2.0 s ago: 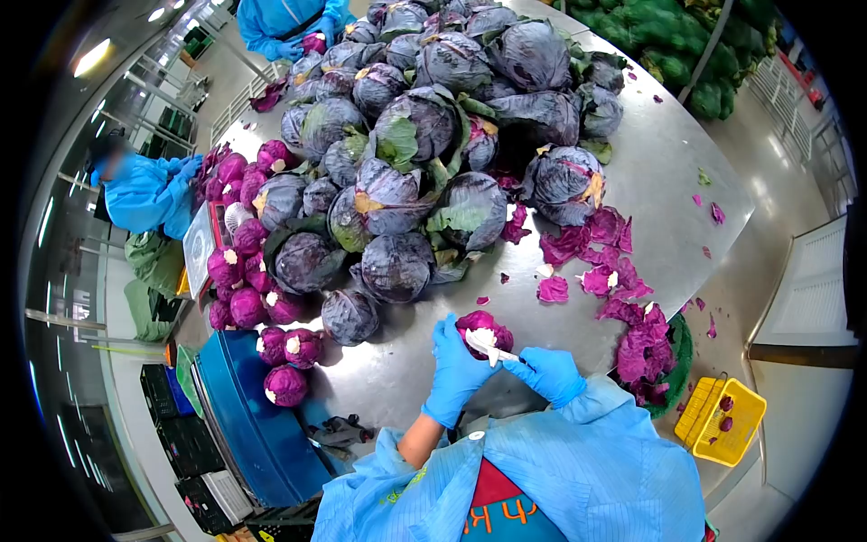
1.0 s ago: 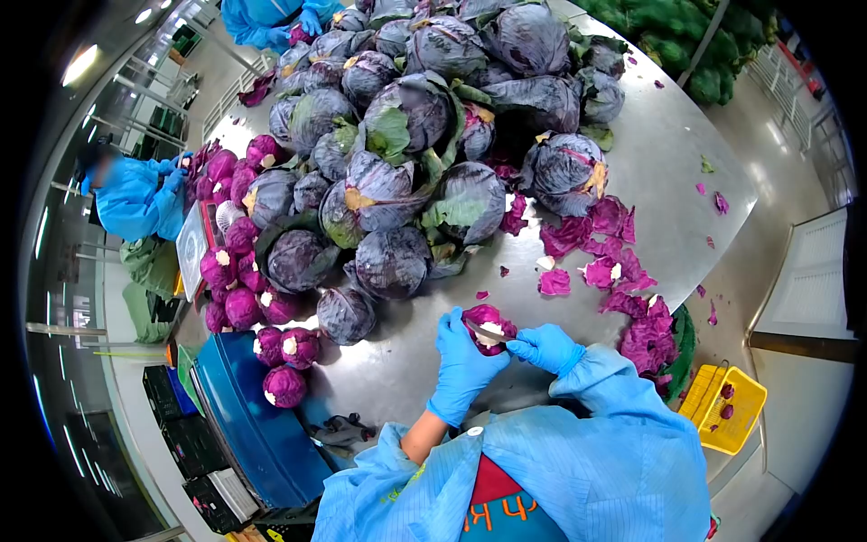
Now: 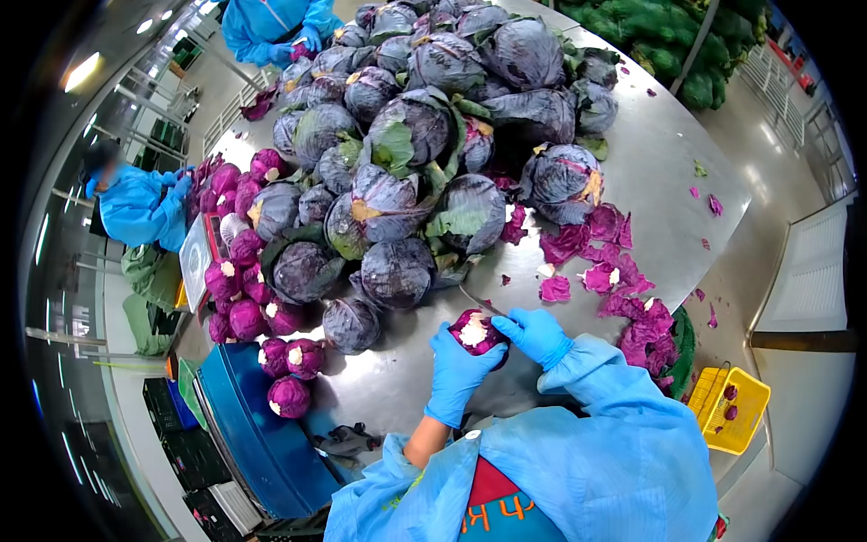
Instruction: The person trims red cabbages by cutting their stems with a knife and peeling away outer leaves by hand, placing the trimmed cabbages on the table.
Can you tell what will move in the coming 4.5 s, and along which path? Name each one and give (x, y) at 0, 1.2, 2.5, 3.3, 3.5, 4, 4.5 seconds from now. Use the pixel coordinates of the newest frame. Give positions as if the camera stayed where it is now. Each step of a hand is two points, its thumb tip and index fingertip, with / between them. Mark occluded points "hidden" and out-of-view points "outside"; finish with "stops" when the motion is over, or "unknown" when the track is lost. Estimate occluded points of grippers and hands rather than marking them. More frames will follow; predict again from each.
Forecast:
peeled red cabbage: (477, 335) (487, 330) (472, 340) (476, 345) (476, 351) (462, 362) (483, 355)
curved knife with wooden handle: (490, 309) (500, 320) (471, 343) (494, 306) (493, 311) (572, 274) (512, 348)
left hand: (503, 349)/(456, 326) (513, 351)/(459, 315) (480, 372)/(453, 314) (486, 368)/(450, 321) (481, 343)/(450, 320) (461, 369)/(442, 340) (493, 388)/(464, 326)
right hand: (492, 326)/(509, 327) (508, 331)/(524, 334) (481, 346)/(495, 343) (483, 325)/(487, 319) (483, 330)/(483, 327) (562, 292)/(572, 264) (491, 365)/(501, 338)

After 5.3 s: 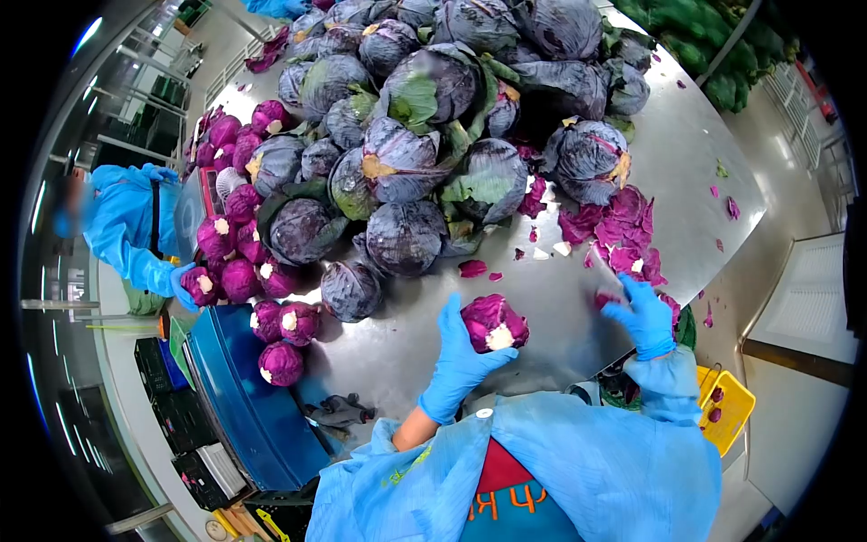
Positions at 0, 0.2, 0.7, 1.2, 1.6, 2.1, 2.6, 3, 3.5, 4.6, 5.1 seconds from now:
peeled red cabbage: (493, 325) (508, 318) (529, 315) (532, 318) (528, 319) (518, 337) (521, 340) (525, 342) (520, 337) (501, 351) (494, 356)
curved knife with wooden handle: (548, 313) (554, 309) (568, 299) (558, 283) (552, 297) (554, 313) (557, 328) (562, 327) (572, 318) (515, 314) (518, 319)
torn purple cabbage leaf: hidden hidden hidden hidden (535, 295) (561, 257) stops
left hand: (514, 353)/(454, 298) (532, 346)/(489, 300) (547, 341)/(522, 279) (550, 346)/(530, 281) (543, 345)/(521, 279) (532, 368)/(516, 314) (539, 366)/(527, 310) (533, 364)/(534, 313) (537, 360)/(516, 306) (514, 387)/(503, 317) (512, 381)/(500, 326)
right hand: (614, 302)/(623, 285) (543, 322)/(555, 313) (552, 302)/(557, 316) (560, 293)/(569, 287) (541, 307)/(541, 293) (561, 296)/(576, 279) (538, 331)/(550, 333) (549, 339)/(550, 340) (549, 330)/(553, 313) (500, 333)/(497, 319) (548, 292)/(551, 284)

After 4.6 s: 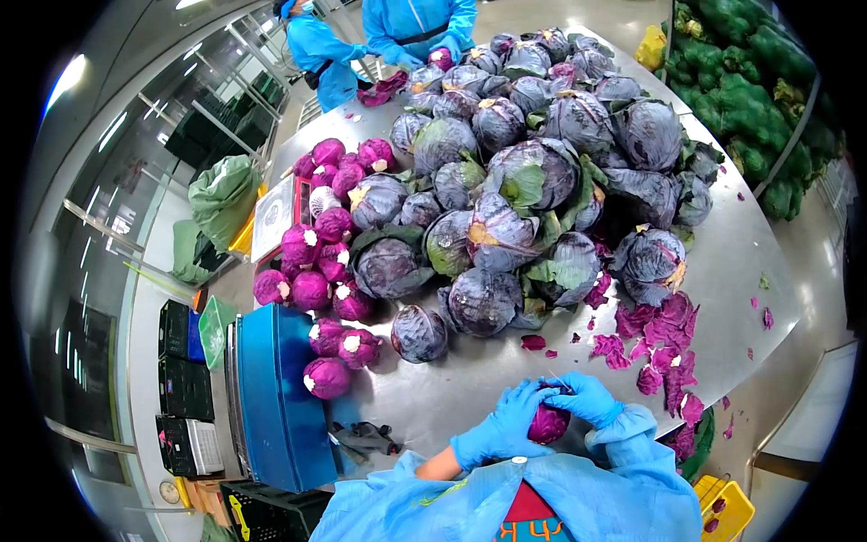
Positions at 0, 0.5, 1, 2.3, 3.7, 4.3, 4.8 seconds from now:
peeled red cabbage: (545, 415) (537, 418) (514, 409) (509, 409) (538, 401) (504, 407) (516, 406)
curved knife with wooden handle: (564, 386) (564, 392) (565, 397) (663, 383) hidden (592, 394) (563, 387)
broad purple cabbage leaf: hidden hidden hidden hidden (569, 368) (639, 369) (639, 369)
left hand: (548, 449)/(555, 386) (547, 443)/(550, 393) (518, 426)/(504, 382) (500, 415)/(506, 389) (534, 420)/(519, 369) (500, 394)/(544, 401) (488, 394)/(534, 398)
right hand: (547, 400)/(547, 388) (592, 375)/(596, 369) (545, 406)/(549, 387) (653, 392)/(664, 387) (590, 378)/(591, 372) (575, 396)/(579, 376) (541, 401)/(543, 379)

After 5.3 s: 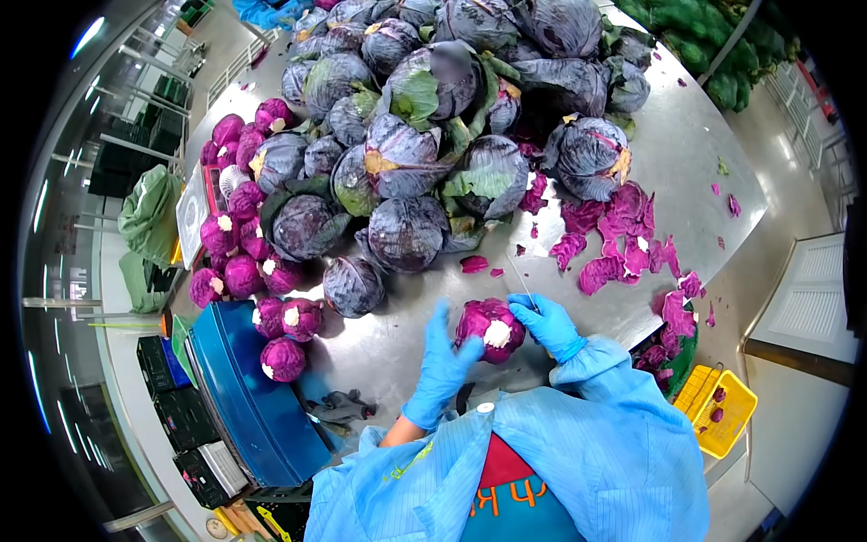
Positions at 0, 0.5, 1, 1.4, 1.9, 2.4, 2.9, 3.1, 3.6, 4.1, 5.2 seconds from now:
peeled red cabbage: (489, 331) (455, 336) (460, 330) (495, 309) (496, 318) (508, 324) (498, 322) (505, 318) (514, 316) stops
curved knife with wooden handle: (530, 299) (569, 273) (605, 257) (558, 313) (562, 311) (593, 281) (539, 343) (526, 333) (526, 312) (530, 301) (523, 288)
heap of purple leaf scraps: (630, 232) (630, 232) (636, 237) (649, 248) stops
left hand: (495, 346)/(465, 308) (410, 325)/(468, 317) (410, 326)/(461, 311) (469, 324)/(480, 299) (490, 332)/(475, 296) (526, 351)/(486, 292) (516, 352)/(470, 298) (523, 342)/(474, 291) (536, 341)/(481, 288) (537, 336)/(483, 285) (536, 319)/(513, 294)
right hand: (511, 309)/(512, 301) (551, 288)/(549, 270) (610, 280)/(603, 251) (536, 326)/(539, 312) (547, 323)/(546, 318) (583, 294)/(588, 277) (535, 338)/(543, 345) (525, 345)/(540, 349) (529, 323)/(538, 329) (533, 311)/(545, 314) (522, 310)/(532, 300)

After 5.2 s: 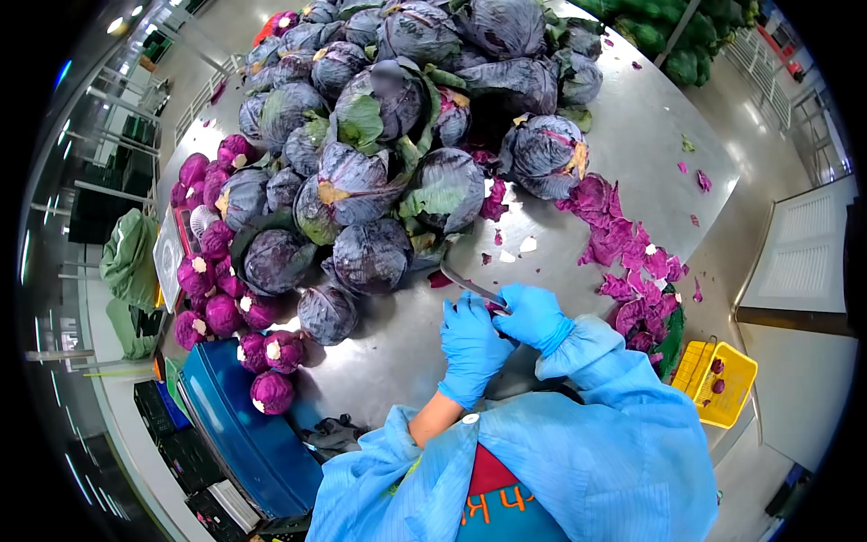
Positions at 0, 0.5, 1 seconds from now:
peeled red cabbage: (488, 322) (466, 347) (464, 341)
curved knife with wooden handle: (490, 297) (592, 253) (483, 306)
small purple leaf piece: (499, 308) (581, 267) (589, 264)
left hand: (507, 326)/(481, 305) (486, 373)/(459, 317) (481, 352)/(438, 302)
right hand: (493, 320)/(502, 308) (584, 271)/(587, 255) (475, 336)/(466, 312)

